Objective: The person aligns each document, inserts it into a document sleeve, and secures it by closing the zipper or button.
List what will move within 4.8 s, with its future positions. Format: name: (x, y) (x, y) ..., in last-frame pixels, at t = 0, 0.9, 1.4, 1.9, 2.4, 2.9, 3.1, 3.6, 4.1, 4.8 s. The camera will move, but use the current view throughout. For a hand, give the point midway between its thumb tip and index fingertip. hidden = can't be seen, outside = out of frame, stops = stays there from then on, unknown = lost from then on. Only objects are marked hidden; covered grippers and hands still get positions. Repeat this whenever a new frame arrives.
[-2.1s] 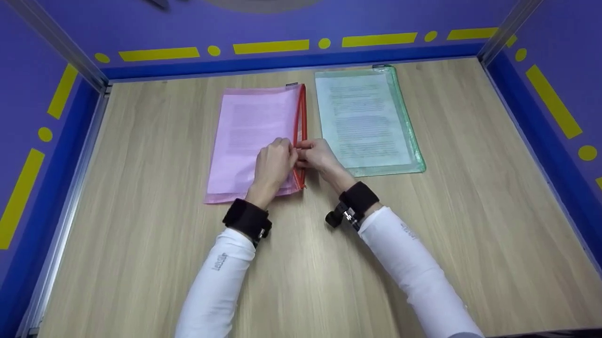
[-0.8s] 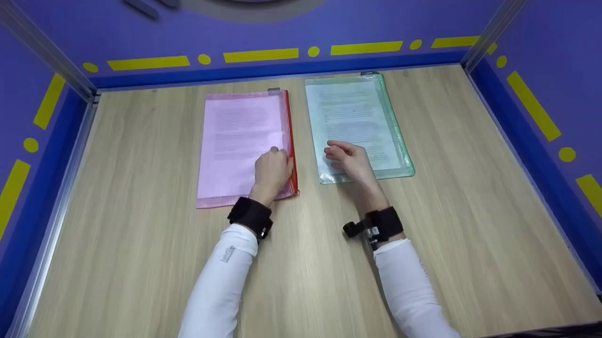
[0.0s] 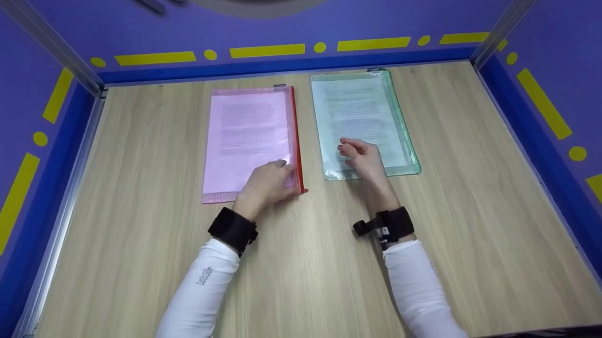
stack of printed white paper: (249, 142) (250, 141) (251, 139) (250, 138) (254, 139) (255, 139) (256, 139) (256, 139) (258, 138) (269, 134)
pink document sleeve with red zipper: (252, 143) (252, 142) (253, 140) (251, 139) (256, 140) (257, 139) (258, 140) (258, 140) (260, 139) (271, 135)
left hand: (300, 186) (297, 188) (294, 167) (288, 163) (294, 166) stops
right hand: (345, 147) (340, 150) (336, 151) (321, 158) (302, 169) (299, 173) (299, 175) (301, 175) (306, 170) (313, 164)

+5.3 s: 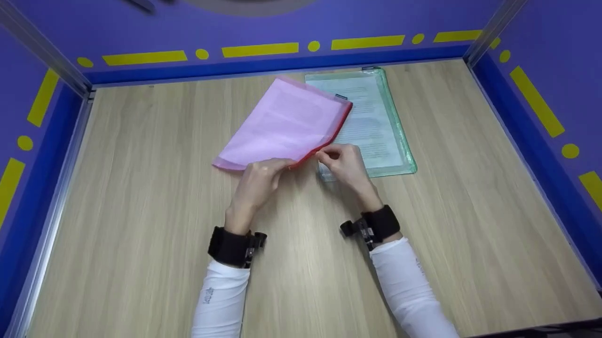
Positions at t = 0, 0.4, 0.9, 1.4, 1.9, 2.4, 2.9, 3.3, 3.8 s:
stack of printed white paper: (285, 127) (296, 125) (299, 126) (297, 126) (293, 128) (293, 128) (293, 128) (288, 125) (290, 124)
pink document sleeve with red zipper: (286, 128) (297, 126) (300, 127) (298, 127) (294, 129) (294, 129) (294, 129) (289, 126) (291, 125)
left hand: (293, 170) (283, 166) (269, 161) (259, 160) (247, 158) (246, 158) (246, 158) (242, 154) (255, 156)
right hand: (321, 158) (335, 153) (350, 149) (363, 146) (374, 144) (378, 145) (382, 145) (364, 145) (341, 147)

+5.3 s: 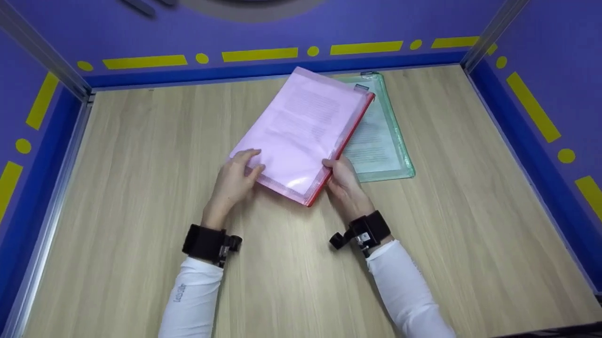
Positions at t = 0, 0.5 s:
left hand: (267, 162) (254, 154)

